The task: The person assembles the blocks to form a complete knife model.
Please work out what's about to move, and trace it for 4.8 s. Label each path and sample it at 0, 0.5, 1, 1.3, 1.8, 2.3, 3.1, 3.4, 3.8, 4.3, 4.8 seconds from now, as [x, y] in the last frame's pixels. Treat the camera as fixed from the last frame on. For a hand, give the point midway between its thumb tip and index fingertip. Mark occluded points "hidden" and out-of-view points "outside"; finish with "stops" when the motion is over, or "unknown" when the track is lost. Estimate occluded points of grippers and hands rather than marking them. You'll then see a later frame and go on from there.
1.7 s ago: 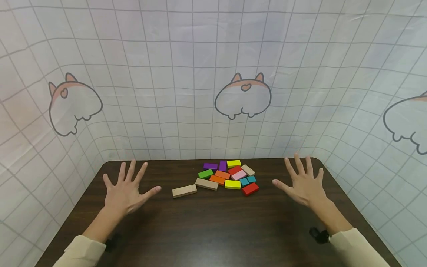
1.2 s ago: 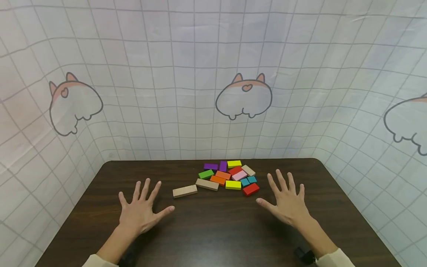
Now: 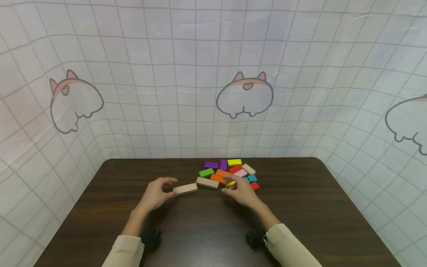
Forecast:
long plain wooden block: [185, 190] [185, 189] [185, 189] [185, 189] [181, 191] [180, 191] [180, 193] [180, 195] stops
long plain wooden block: [207, 182] [208, 183] [208, 183] [208, 183] [207, 184] [208, 190] [209, 195] [209, 196] [208, 197] [206, 197] [203, 197]
left hand: [179, 185] [180, 187] [179, 189] [178, 189] [175, 189] [173, 190] [173, 191] [173, 193] stops
right hand: [221, 182] [216, 180] [214, 180] [213, 181] [214, 182] [215, 188] [216, 193] [216, 194] [215, 195] [213, 196] [211, 195]

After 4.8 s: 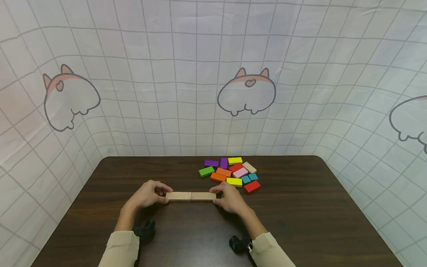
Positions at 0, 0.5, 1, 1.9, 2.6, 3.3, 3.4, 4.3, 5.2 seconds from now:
right hand: [211, 194] [212, 195] [211, 193] [210, 192] [210, 192] [236, 176] [242, 175] [254, 181] [254, 188]

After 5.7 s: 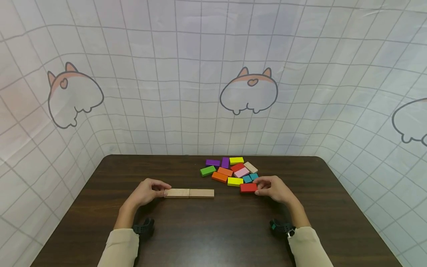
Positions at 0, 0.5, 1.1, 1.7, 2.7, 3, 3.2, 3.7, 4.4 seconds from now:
red block: [249, 188] [242, 187] [231, 195] [229, 195] [223, 194] stops
right hand: [252, 186] [246, 186] [236, 192] [234, 192] [227, 191] [227, 191] [227, 191] [229, 189] [240, 179]

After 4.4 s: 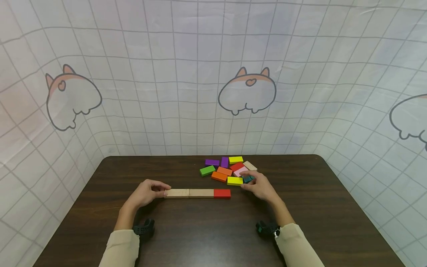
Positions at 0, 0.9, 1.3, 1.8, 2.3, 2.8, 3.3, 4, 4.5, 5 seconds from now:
yellow block: [235, 181] [237, 185] [237, 186] [244, 184] [247, 193] [246, 192] [241, 193] stops
right hand: [239, 179] [238, 183] [240, 185] [246, 183] [250, 191] [249, 190] [244, 190] [241, 191] [241, 191] [250, 177]

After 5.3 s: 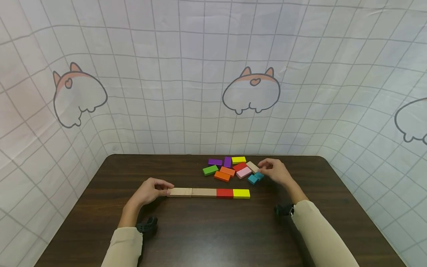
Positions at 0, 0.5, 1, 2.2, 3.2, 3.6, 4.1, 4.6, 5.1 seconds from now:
short plain wooden block: [253, 167] [253, 166] [255, 167] [262, 166] [266, 193] [263, 194] [259, 194] stops
right hand: [257, 167] [252, 165] [256, 163] [262, 164] [266, 190] [263, 191] [259, 191] stops

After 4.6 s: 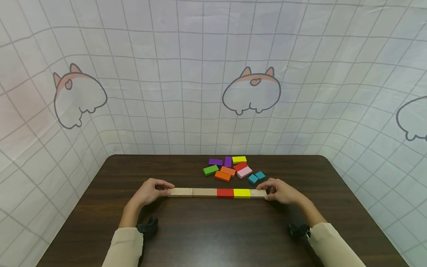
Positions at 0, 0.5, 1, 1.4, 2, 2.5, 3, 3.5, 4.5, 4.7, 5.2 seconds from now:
pink block: [245, 172] [245, 172] [245, 172] [245, 172] [244, 173] [243, 175] [242, 176] [242, 174] [241, 191] [238, 198] [231, 204]
right hand: [258, 191] [258, 191] [258, 188] [255, 172] [246, 168] [244, 171] [242, 174] [242, 173] [244, 191] [241, 197] [234, 201]

